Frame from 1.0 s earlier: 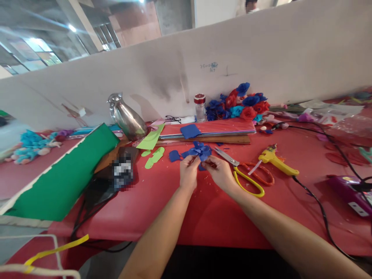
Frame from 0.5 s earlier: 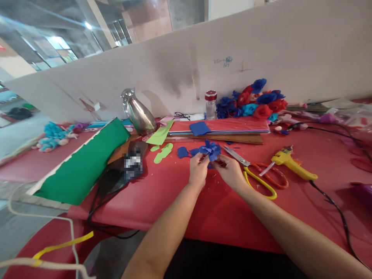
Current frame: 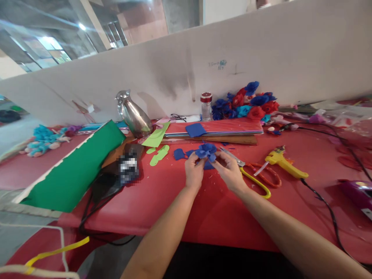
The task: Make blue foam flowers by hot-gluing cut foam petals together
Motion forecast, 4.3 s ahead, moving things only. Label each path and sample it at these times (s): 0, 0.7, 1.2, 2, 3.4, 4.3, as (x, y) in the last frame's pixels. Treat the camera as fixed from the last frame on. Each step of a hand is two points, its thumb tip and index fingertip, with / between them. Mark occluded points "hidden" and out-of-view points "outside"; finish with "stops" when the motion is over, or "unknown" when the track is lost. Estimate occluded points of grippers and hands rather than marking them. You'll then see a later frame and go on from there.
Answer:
blue foam flower: (206, 153) (211, 156) (211, 154) (210, 149) (213, 155) (213, 148)
left hand: (207, 157)/(208, 154) (208, 160)/(211, 159) (209, 159)/(213, 161) (212, 157)/(212, 155) (212, 160)/(216, 164) (215, 157)/(216, 156)
right hand: (209, 159)/(209, 159) (213, 158)/(214, 160) (213, 157)/(214, 160) (212, 155)/(211, 155) (212, 160)/(216, 157) (214, 154)/(216, 155)

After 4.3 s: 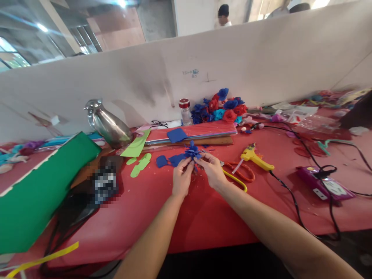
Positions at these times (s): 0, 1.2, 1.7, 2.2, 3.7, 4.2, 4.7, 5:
left hand: (195, 161)/(197, 160) (188, 159)/(186, 161) (189, 160)/(187, 162) stops
right hand: (194, 158)/(196, 159) (197, 161)/(194, 157) (258, 161)/(255, 155) (256, 162)/(256, 158) unknown

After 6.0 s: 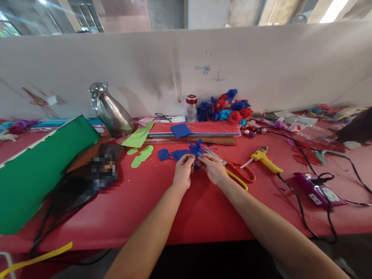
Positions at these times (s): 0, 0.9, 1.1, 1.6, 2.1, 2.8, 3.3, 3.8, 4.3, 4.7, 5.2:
blue foam flower: (196, 150) (199, 148) (198, 148) (199, 148) (200, 150) (199, 157) stops
left hand: (197, 155)/(194, 159) (198, 158)/(198, 160) (198, 157)/(198, 159) (201, 157)/(200, 160) (201, 158)/(201, 160) (199, 159)/(199, 160) (200, 160)/(199, 163) (197, 161)/(201, 160) (191, 150)/(194, 154) (184, 147)/(189, 149) (193, 157)/(189, 145)
right hand: (198, 157)/(198, 157) (199, 156)/(199, 156) (199, 156)/(198, 156) (198, 155)/(199, 157) (198, 157)/(199, 158) (198, 160)/(198, 161) (199, 162)/(200, 166) (201, 162)/(203, 165) (202, 161)/(200, 164) (205, 160)/(201, 163) (206, 159)/(202, 163)

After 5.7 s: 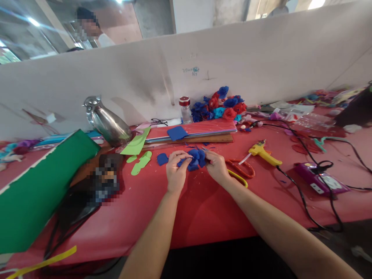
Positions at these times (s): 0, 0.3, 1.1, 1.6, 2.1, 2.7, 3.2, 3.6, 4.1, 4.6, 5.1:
left hand: (190, 158)/(192, 157) (192, 158)/(194, 158) (191, 158)/(191, 156) (191, 159)/(193, 161) (189, 161)/(189, 160) (196, 163)/(196, 163) (186, 161)/(189, 162) stops
right hand: (203, 161)/(200, 165) (204, 161)/(202, 166) (199, 160)/(197, 163) (199, 162)/(197, 166) (197, 159)/(195, 158) (195, 163)/(195, 164) (204, 156)/(203, 156) (202, 156)/(201, 157) (201, 158)/(197, 161) (202, 156)/(200, 158) (201, 156)/(199, 156)

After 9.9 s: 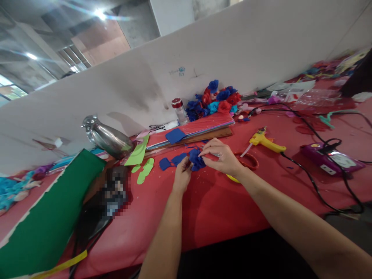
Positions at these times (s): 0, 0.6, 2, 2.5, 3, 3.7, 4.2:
left hand: (197, 161)/(198, 161) (201, 166)/(199, 167) (185, 159)/(188, 160) (183, 162)/(188, 158) (188, 161)/(192, 160) (189, 161)/(193, 162) (191, 163)/(192, 164)

